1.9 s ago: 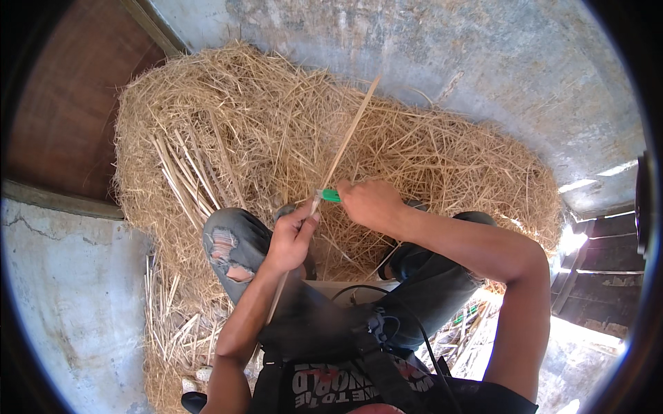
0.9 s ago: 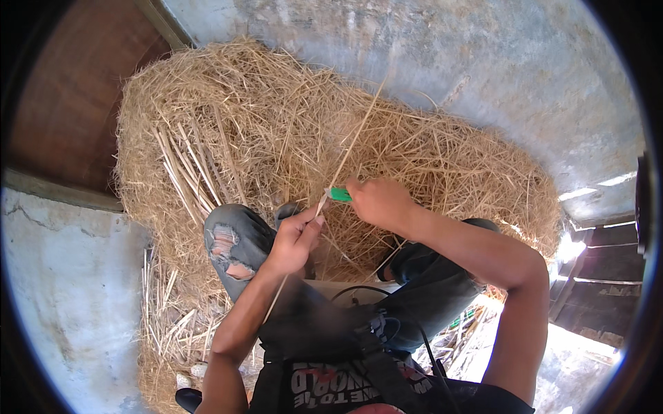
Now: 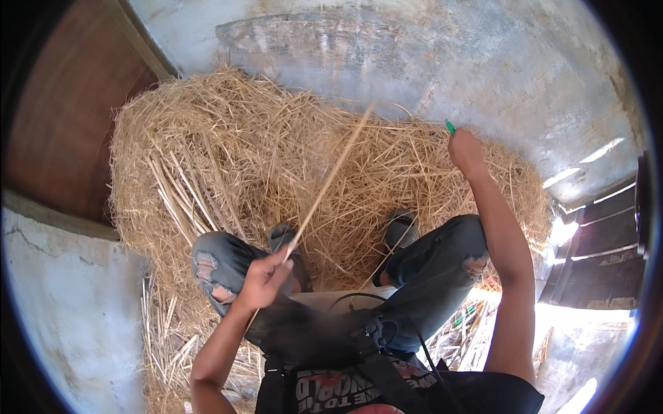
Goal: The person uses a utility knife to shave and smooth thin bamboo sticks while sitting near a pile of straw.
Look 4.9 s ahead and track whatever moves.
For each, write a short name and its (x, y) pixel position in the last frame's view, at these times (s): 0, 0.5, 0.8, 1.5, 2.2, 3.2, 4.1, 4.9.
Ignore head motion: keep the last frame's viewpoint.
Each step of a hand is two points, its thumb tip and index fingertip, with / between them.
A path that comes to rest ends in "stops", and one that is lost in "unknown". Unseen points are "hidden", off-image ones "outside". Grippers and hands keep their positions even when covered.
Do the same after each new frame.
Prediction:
thin bamboo stick: (309, 216) (313, 195) (315, 191) (330, 203) (307, 185) (323, 202) (335, 201) (353, 198)
green utility knife: (452, 129) (350, 172) (331, 195) (435, 115) (344, 201) (356, 162) (437, 121) (449, 104)
left hand: (291, 266)/(295, 246) (311, 232)/(306, 210) (315, 224)/(313, 202) (313, 251)/(313, 230) (299, 231)/(307, 212) (312, 239)/(323, 224) (315, 250)/(322, 231) (324, 255)/(328, 234)
right hand: (452, 134)/(457, 136) (357, 180)/(366, 174) (341, 198)/(349, 191) (426, 120)/(427, 105) (347, 204)/(329, 186) (369, 169)/(372, 167) (430, 120)/(439, 126) (432, 99)/(429, 112)

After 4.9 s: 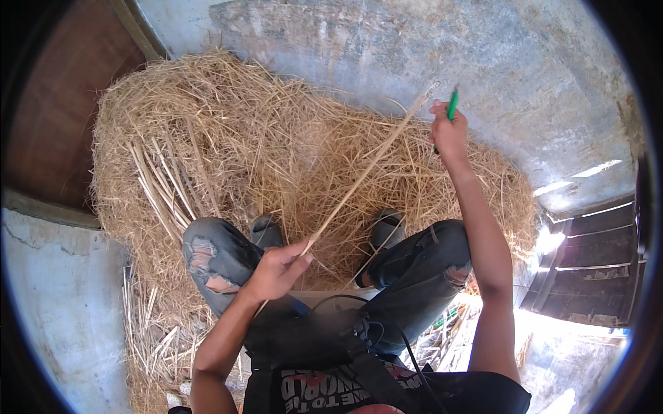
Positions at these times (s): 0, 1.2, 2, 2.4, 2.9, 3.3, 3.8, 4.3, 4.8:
thin bamboo stick: (344, 200) (345, 204) (340, 203) (343, 203) (338, 204) (336, 202) (343, 206) (342, 207) (329, 203)
green utility knife: (453, 108) (461, 112) (416, 127) (449, 112) (427, 115) (431, 109) (444, 109) (436, 117) (401, 126)
left hand: (310, 259)/(315, 237) (308, 266)/(313, 241) (304, 260)/(314, 238) (298, 267)/(312, 248) (299, 263)/(311, 244) (297, 262)/(309, 243) (300, 265)/(313, 248) (301, 265)/(313, 248) (296, 260)/(308, 242)
right hand: (436, 100)/(431, 113) (441, 105)/(441, 115) (412, 128)/(419, 137) (444, 117)/(450, 123) (422, 114)/(430, 126) (427, 113)/(430, 128) (442, 109)/(442, 124) (439, 109)/(435, 125) (402, 122)/(406, 133)

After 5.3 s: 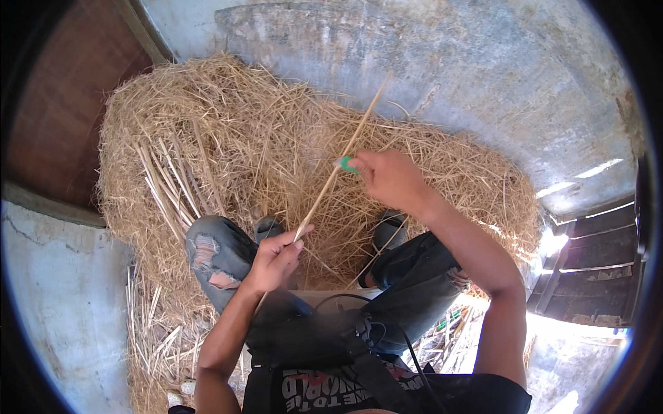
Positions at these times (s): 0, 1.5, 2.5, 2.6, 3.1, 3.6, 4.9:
thin bamboo stick: (320, 198) (315, 185) (314, 189) (313, 189) (310, 190) (310, 185) (303, 190)
green utility knife: (351, 166) (325, 182) (340, 163) (334, 172) (323, 197) (331, 178) (315, 203)
left hand: (299, 243)/(311, 227) (305, 231)/(303, 211) (303, 232)/(301, 210) (303, 232)/(301, 210) (301, 230)/(303, 210) (303, 229)/(300, 206) (298, 224)/(300, 204)
right hand: (354, 162)/(365, 169) (312, 193)/(337, 193) (347, 175)/(351, 162) (346, 180)/(348, 169) (330, 207)/(331, 195) (312, 192)/(332, 197) (321, 210)/(329, 206)

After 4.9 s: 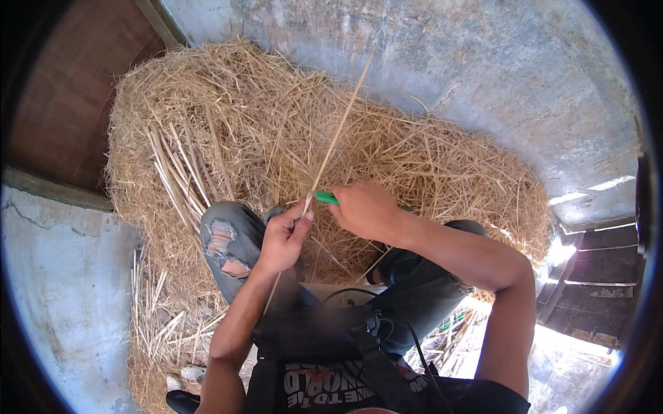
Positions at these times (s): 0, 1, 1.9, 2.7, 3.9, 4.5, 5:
thin bamboo stick: (316, 183) (316, 189) (308, 192) (316, 188) (319, 194) (327, 200) (345, 199)
green utility knife: (328, 198) (331, 186) (451, 126) (331, 198) (403, 143) (388, 124) (465, 125)
left hand: (310, 218)/(313, 197) (308, 221)/(309, 200) (292, 237)/(304, 220) (309, 225)/(317, 206) (305, 236)/(310, 216) (313, 239)/(322, 219) (308, 253)/(322, 237)
right hand: (334, 205)/(342, 201) (343, 193)/(351, 189) (447, 137)/(452, 137) (346, 197)/(351, 196) (394, 147)/(403, 147) (397, 136)/(403, 141) (460, 127)/(463, 131)

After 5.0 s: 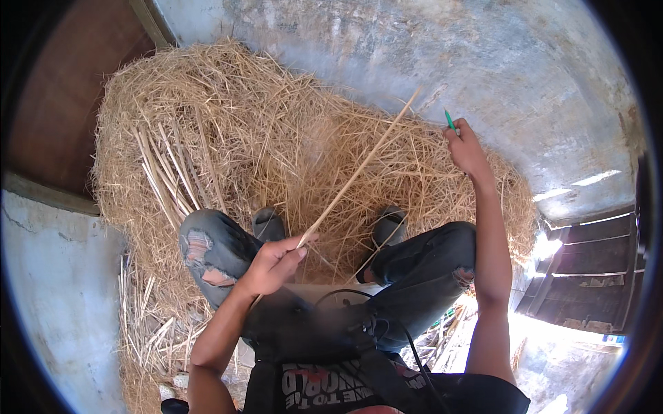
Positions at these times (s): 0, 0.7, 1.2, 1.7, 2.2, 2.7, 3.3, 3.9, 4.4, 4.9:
thin bamboo stick: (338, 197) (342, 195) (335, 188) (329, 182) (321, 179) (321, 177) (325, 184) (310, 178) (318, 178) (320, 178)
green utility knife: (452, 124) (406, 133) (369, 153) (369, 145) (331, 190) (331, 194) (337, 178) (332, 189) (328, 197) (338, 179)
left hand: (302, 251)/(316, 235) (307, 251)/(321, 238) (304, 241)/(319, 230) (303, 233)/(316, 222) (302, 226)/(317, 213) (302, 225)/(316, 210) (309, 226)/(312, 205) (298, 215)/(307, 202) (303, 218)/(314, 205) (306, 219)/(314, 202)
right hand: (447, 126)/(450, 130) (403, 132)/(411, 147) (372, 153)/(383, 166) (361, 158)/(371, 167) (333, 193)/(345, 197) (328, 202)/(340, 215) (321, 196)/(347, 200) (327, 200)/(343, 201) (330, 210)/(341, 209) (329, 196)/(343, 201)

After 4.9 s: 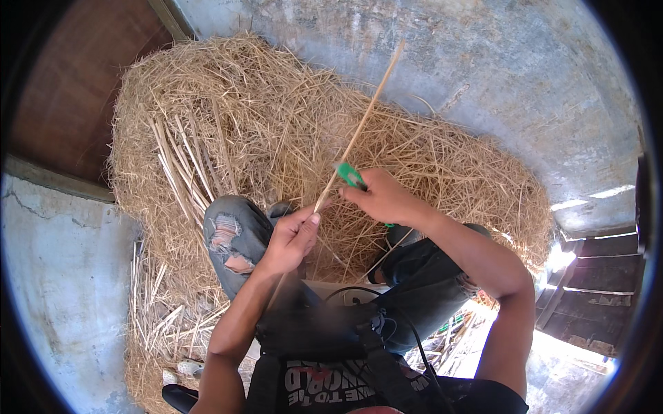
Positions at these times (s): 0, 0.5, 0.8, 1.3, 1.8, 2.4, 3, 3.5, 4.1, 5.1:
thin bamboo stick: (335, 177) (338, 176) (341, 169) (305, 172) (317, 175) (318, 180) (319, 192) (330, 194) (313, 195) (318, 193)
green utility knife: (352, 178) (345, 179) (340, 189) (334, 199) (331, 191) (328, 188) (338, 179) (450, 110) (333, 208) (363, 135)
left hand: (318, 218)/(327, 201) (323, 223)/(323, 196) (320, 217)/(319, 195) (297, 203)/(308, 191) (306, 204)/(319, 196) (308, 208)/(319, 205) (312, 217)/(322, 211) (311, 232)/(322, 222) (307, 219)/(315, 208) (313, 223)/(313, 206)
right hand: (342, 196)/(357, 201) (329, 196)/(357, 200) (332, 203)/(338, 198) (326, 208)/(339, 203) (343, 201)/(348, 195) (350, 189)/(350, 181) (361, 185)/(357, 173) (446, 121)/(452, 114) (350, 205)/(312, 181) (377, 146)/(380, 142)

